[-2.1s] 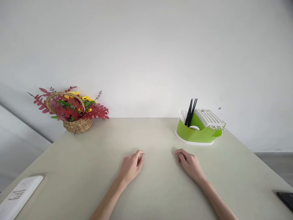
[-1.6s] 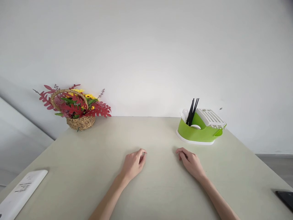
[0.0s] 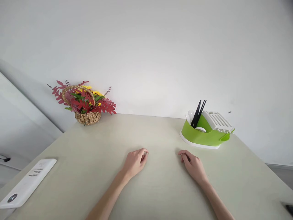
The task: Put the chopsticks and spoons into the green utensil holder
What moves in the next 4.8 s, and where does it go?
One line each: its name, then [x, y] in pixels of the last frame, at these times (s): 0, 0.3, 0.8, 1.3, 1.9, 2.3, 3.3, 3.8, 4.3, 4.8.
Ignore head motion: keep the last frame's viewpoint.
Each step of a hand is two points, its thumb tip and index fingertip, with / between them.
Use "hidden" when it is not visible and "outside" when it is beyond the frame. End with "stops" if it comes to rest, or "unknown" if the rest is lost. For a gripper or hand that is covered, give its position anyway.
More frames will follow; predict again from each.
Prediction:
green utensil holder: [207, 133] [207, 133] [207, 133] [207, 133] [207, 133] [207, 133] [207, 133] [207, 133] [194, 134] [181, 135]
right hand: [183, 155]/[179, 155] [183, 155]/[179, 156] [183, 154]/[178, 156] [183, 154]/[178, 156] [183, 154]/[179, 155] [196, 150]/[199, 145] [203, 153]/[216, 145] [203, 147]/[223, 141] unknown

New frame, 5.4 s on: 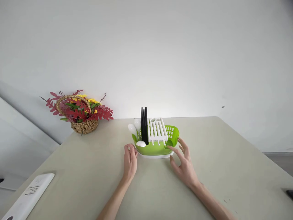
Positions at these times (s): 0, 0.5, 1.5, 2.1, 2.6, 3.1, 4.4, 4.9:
bunch of black chopsticks: [145, 126] [145, 126] [144, 126] [144, 129] [138, 116] hidden [83, 199] [76, 193]
left hand: [132, 145]/[134, 151] [120, 139]/[123, 141] [154, 107]/[148, 108] [151, 106]/[153, 109] [126, 67]/[137, 72] unknown
right hand: [172, 156]/[168, 147] [181, 150]/[183, 143] [178, 150]/[178, 146] [178, 150]/[177, 147] stops

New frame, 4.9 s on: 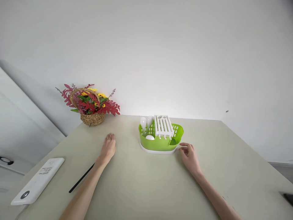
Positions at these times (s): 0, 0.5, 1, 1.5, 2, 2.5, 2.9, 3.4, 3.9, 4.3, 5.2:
bunch of black chopsticks: [87, 174] [87, 173] [86, 176] [104, 164] stops
left hand: [112, 145]/[115, 135] [112, 145]/[115, 134] [114, 140]/[116, 133] [104, 127]/[104, 126] [126, 126]/[124, 123] [153, 139]/[154, 134] [150, 128]/[150, 127] [153, 123]/[150, 123] [154, 122]/[150, 123] [152, 123]/[150, 123] [153, 119]/[149, 121]

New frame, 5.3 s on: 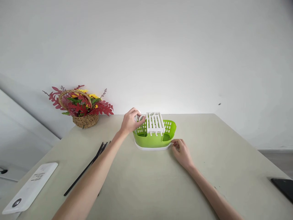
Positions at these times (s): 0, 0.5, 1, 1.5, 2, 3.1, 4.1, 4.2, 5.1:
bunch of white spoons: [140, 122] [138, 120] [141, 124] [142, 122] [139, 121] [125, 107] [113, 149] [113, 150] [116, 158]
left hand: [144, 117]/[140, 119] [142, 107]/[137, 110] [145, 117]/[143, 118] [145, 120]/[144, 122] [141, 116]/[138, 121] [120, 91]/[115, 99] [115, 132]/[109, 136] [116, 133]/[110, 137] [120, 141]/[115, 145]

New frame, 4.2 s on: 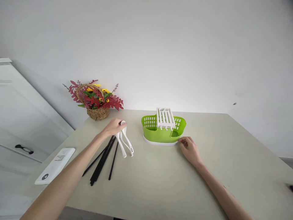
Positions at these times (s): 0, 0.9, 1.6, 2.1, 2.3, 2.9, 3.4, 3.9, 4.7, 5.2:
green utensil holder: [163, 129] [163, 129] [163, 129] [163, 129] [163, 129] [163, 129] [163, 127] [143, 119] [124, 118] [124, 118]
bunch of white spoons: [125, 139] [127, 147] [130, 150] [130, 151] [131, 151] [129, 149] stops
left hand: [126, 124]/[121, 128] [130, 133]/[124, 136] [133, 136]/[128, 139] [136, 136]/[133, 139] [135, 136]/[133, 138] [141, 117]/[139, 118] [174, 126]/[175, 113] [146, 114]/[148, 105] [130, 119]/[128, 107] [146, 178]/[141, 187]

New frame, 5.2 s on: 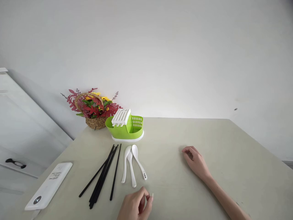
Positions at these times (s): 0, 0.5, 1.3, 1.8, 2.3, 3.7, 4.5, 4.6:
left hand: [153, 198]/[148, 209] [152, 200]/[147, 213] [151, 203]/[147, 214] [152, 202]/[146, 215] [151, 199]/[145, 212] [151, 195]/[145, 209] [149, 198]/[144, 212] [149, 199]/[145, 212]

